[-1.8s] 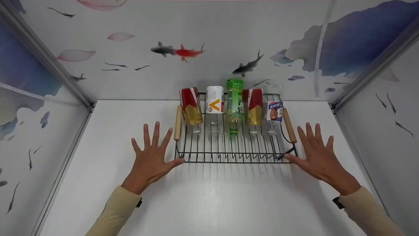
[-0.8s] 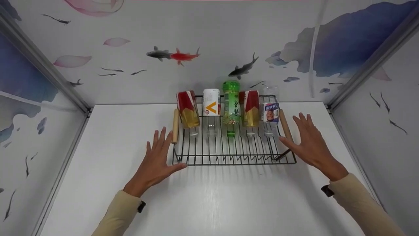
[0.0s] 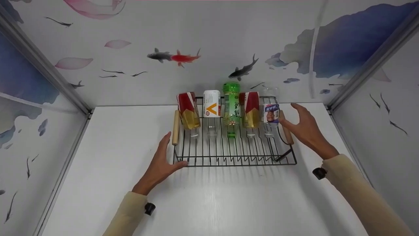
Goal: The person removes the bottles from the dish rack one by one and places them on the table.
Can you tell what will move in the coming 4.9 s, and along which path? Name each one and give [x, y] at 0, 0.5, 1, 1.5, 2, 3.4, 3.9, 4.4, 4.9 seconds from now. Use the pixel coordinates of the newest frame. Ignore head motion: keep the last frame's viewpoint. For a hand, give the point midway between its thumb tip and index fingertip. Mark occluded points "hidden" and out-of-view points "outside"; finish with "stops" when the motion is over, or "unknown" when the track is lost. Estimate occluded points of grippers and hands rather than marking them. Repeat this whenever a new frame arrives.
right hand: [288, 112] [283, 109] [279, 108] [276, 106] [275, 106] [277, 106] [280, 108] [280, 110] [275, 114]

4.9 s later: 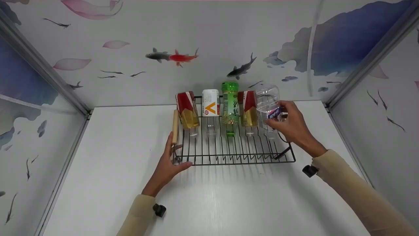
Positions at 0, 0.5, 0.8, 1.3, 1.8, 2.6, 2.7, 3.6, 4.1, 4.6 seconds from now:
clear water bottle with blue portrait label: [270, 110] [262, 115] [257, 118] [250, 125] [245, 133] [240, 142] [240, 144] [231, 154] [229, 161] [226, 167]
left hand: [186, 146] [186, 147] [186, 147] [186, 147] [186, 147] [186, 150] [186, 150] [203, 160] [210, 163] [217, 167]
right hand: [274, 113] [268, 118] [263, 122] [256, 129] [250, 138] [245, 144] [244, 145] [239, 157] [235, 163] [232, 169]

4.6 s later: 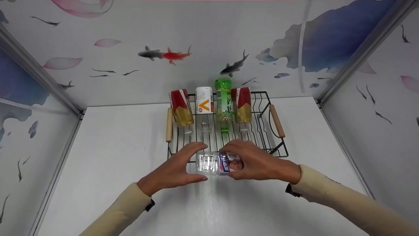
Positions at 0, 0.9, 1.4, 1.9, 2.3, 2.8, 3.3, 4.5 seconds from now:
clear water bottle with blue portrait label: [220, 163] [218, 168] [219, 170] [220, 166] [213, 159] [199, 149] [188, 143] [152, 123]
left hand: [211, 163] [219, 171] [222, 173] [218, 169] [207, 163] [195, 156] [186, 150] [155, 132]
right hand: [226, 164] [227, 168] [226, 170] [226, 162] [239, 143] [252, 129] [256, 123] [255, 120]

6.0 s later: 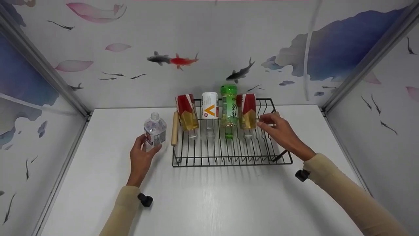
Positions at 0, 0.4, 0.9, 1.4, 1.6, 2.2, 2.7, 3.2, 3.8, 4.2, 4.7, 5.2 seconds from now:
left hand: [159, 140] [157, 139] [159, 139] [159, 139] [159, 140] [156, 144] [160, 149] [173, 152] [186, 150] stops
right hand: [261, 121] [262, 119] [262, 119] [262, 119] [262, 120] [262, 120] [263, 119] [260, 116] [257, 114] [253, 114] [251, 115] [251, 116]

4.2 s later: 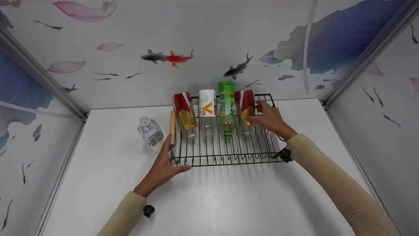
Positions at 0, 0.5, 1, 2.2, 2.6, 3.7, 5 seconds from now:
bottle with red and gold label: [245, 111] [246, 111] [246, 111] [254, 114] [254, 116] [250, 125] [243, 134]
right hand: [252, 110] [250, 112] [250, 113] [258, 117] [258, 120] [256, 128] [249, 140]

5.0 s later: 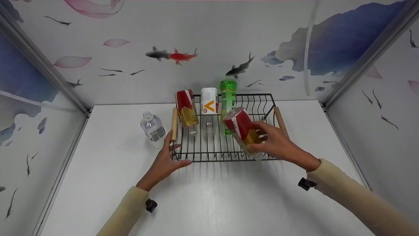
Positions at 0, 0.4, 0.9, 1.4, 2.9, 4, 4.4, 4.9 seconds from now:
bottle with red and gold label: [244, 131] [242, 131] [242, 132] [241, 134] [234, 157] [227, 171] stops
left hand: [186, 145] [186, 144] [186, 145] [186, 145] [207, 154] [224, 171] [226, 174] [229, 176]
right hand: [249, 137] [249, 137] [249, 138] [248, 140] [239, 161] [234, 172] stops

